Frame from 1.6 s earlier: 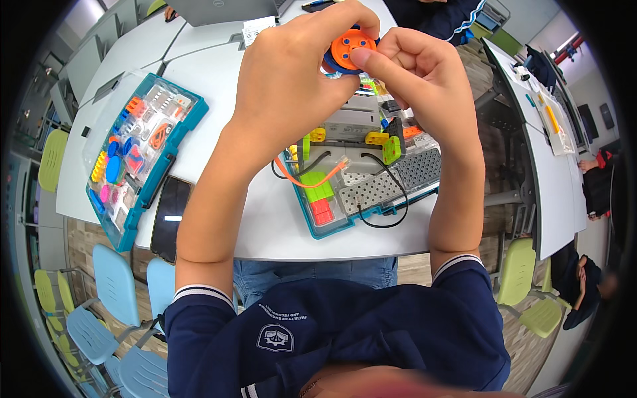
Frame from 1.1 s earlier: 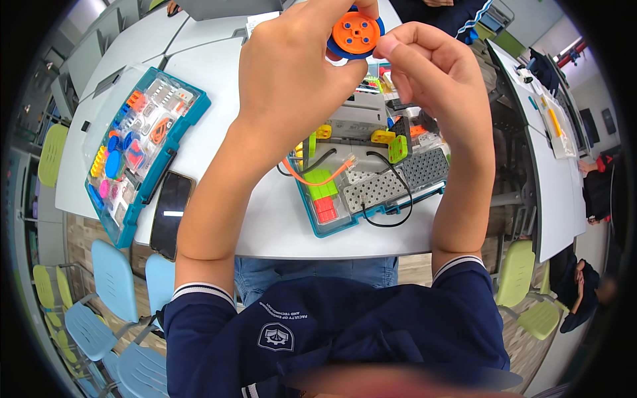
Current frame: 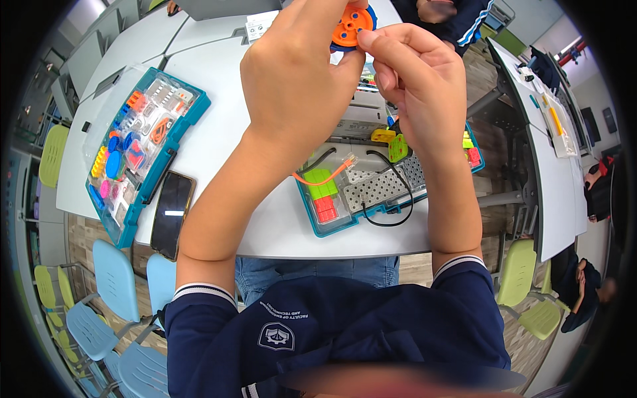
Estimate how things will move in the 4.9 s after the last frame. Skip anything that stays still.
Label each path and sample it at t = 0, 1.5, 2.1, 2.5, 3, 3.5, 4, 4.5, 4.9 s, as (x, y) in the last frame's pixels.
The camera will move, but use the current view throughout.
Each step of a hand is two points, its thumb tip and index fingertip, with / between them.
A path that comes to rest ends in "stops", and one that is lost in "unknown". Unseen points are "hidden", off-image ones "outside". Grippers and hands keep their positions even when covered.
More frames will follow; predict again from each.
blue wheel with orange pulley: (350, 27) (364, 16) (359, 19) (359, 16) (359, 17) (359, 17) (363, 22) stops
left hand: (347, 37)/outside (379, 40)/outside (377, 36)/outside (373, 37)/outside (371, 38)/outside (374, 40)/outside (369, 44)/(370, 4) (370, 44)/(368, 0) (380, 44)/outside
right hand: (364, 35)/(361, 43) (385, 28)/(388, 5) (396, 25)/(394, 21) (391, 34)/(384, 30) (392, 29)/(382, 30) (395, 30)/(382, 31) (385, 30)/(382, 34) (382, 34)/(387, 47) (384, 32)/(394, 47)

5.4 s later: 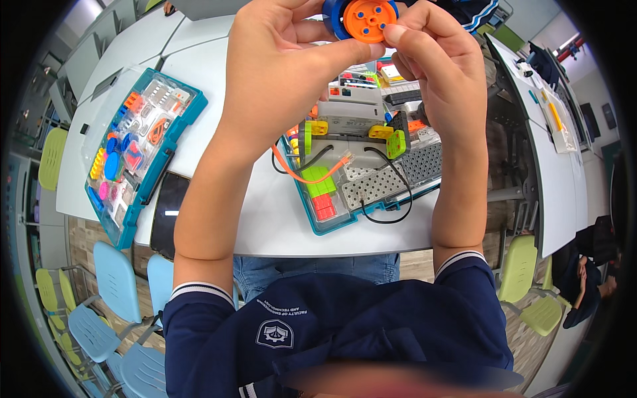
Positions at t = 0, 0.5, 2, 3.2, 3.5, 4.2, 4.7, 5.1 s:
blue wheel with orange pulley: (362, 19) (365, 25) (375, 57) (360, 37) (362, 38) (366, 40) (373, 41) (394, 10)
left hand: (373, 44)/outside (378, 54)/outside (378, 85)/(366, 27) (378, 11)/(366, 52) (371, 11)/(360, 51) (374, 17)/(361, 49) (376, 30)/(365, 39) (400, 2)/outside
right hand: (387, 30)/(398, 45) (364, 46)/(396, 41) (381, 32)/(388, 58) (367, 38)/(385, 54) (370, 40)/(383, 54) (380, 45)/(381, 49) (405, 47)/(384, 47) (407, 22)/(416, 3)

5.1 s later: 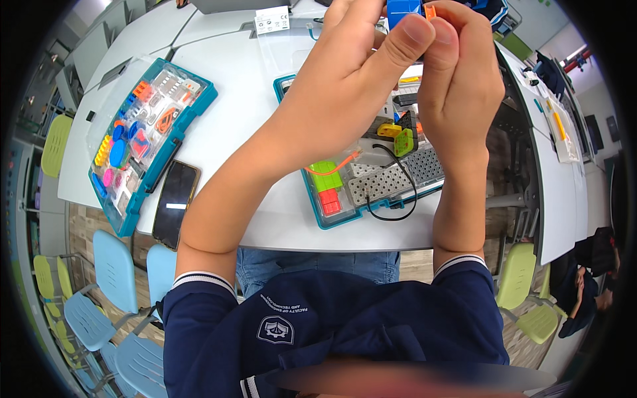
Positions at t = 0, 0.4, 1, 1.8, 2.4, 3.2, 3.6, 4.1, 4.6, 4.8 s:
blue wheel with orange pulley: (409, 13) (408, 14) (404, 21) (404, 35) (399, 46) (376, 59) (374, 63) (366, 65) stops
left hand: (416, 7)/outside (415, 33)/outside (401, 45)/outside (392, 65)/outside (385, 74)/(400, 15) (373, 78)/(388, 42) (374, 81)/(385, 52) (373, 81)/(377, 60) (373, 72)/(380, 55) (373, 76)/(379, 58)
right hand: (421, 25)/(430, 7) (413, 19)/outside (443, 19)/(426, 4) (438, 22)/(422, 21) (416, 33)/(411, 29) (398, 51)/(396, 43) (393, 57)/(399, 53) (383, 59)/(389, 55) stops

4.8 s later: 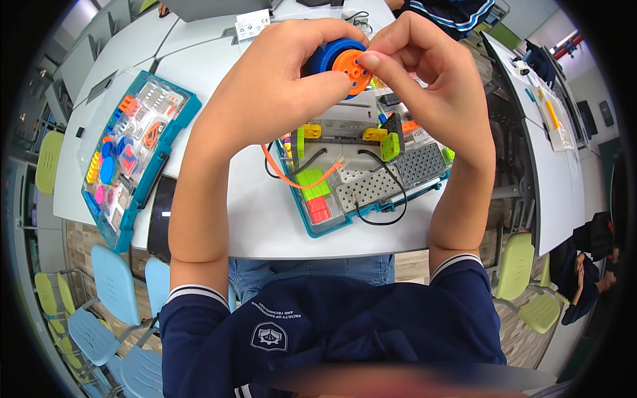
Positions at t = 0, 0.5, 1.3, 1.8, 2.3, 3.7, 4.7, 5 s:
blue wheel with orange pulley: (343, 67) (336, 78) (335, 95) (338, 93) (335, 61) (338, 33) (323, 8) (332, 11)
left hand: (353, 80)/(359, 60) (336, 94)/(344, 70) (332, 112)/(351, 84) (318, 108)/(356, 73) (309, 73)/(346, 30) (320, 49)/(353, 3) (329, 34)/outside (340, 37)/outside
right hand: (365, 61)/(370, 53) (359, 79)/(357, 65) (358, 98)/(365, 96) (361, 94)/(370, 95) (367, 62)/(369, 66) (361, 30)/(366, 39) (413, 36)/(388, 37) (416, 36)/(394, 29)

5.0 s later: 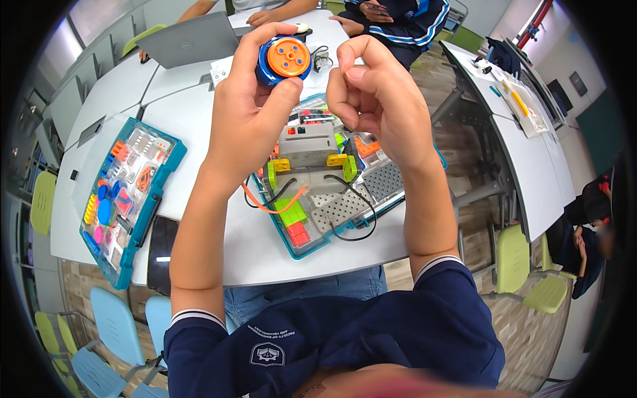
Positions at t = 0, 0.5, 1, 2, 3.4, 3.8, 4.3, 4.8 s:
blue wheel with orange pulley: (286, 60) (248, 45) (246, 56) (293, 55) (297, 62) (325, 77) (334, 76) (347, 76)
left hand: (294, 81)/(291, 33) (267, 63)/(230, 17) (253, 55)/(218, 14) (297, 74)/(283, 26) (304, 78)/(288, 37) (328, 106)/(316, 48) (350, 116)/(329, 44) (347, 101)/(333, 48)
right hand: (352, 70)/(335, 67) (273, 136)/(287, 158) (285, 156)/(285, 163) (354, 58)/(347, 57) (317, 63)/(317, 70) (337, 58)/(330, 64) (366, 50)/(317, 57) (360, 46)/(326, 68)

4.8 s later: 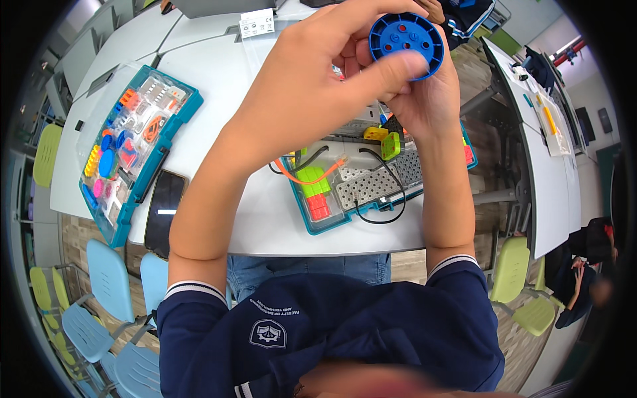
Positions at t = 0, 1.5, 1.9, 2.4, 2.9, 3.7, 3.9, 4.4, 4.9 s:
blue wheel with orange pulley: (406, 46) (371, 24) (370, 25) (378, 26) (372, 29) (379, 24) stops
left hand: (408, 72)/(398, 13) (352, 39)/(347, 2) (356, 39)/(351, 0) (366, 33)/(360, 1) (359, 30)/(357, 14) (368, 28)/outside (370, 28)/outside stops
right hand: (420, 19)/(382, 32) (384, 33)/(374, 10) (385, 31)/(373, 13) (393, 23)/(386, 14) (386, 29)/(386, 21) (389, 22)/(384, 0) (386, 20)/outside (388, 22)/outside (394, 22)/outside

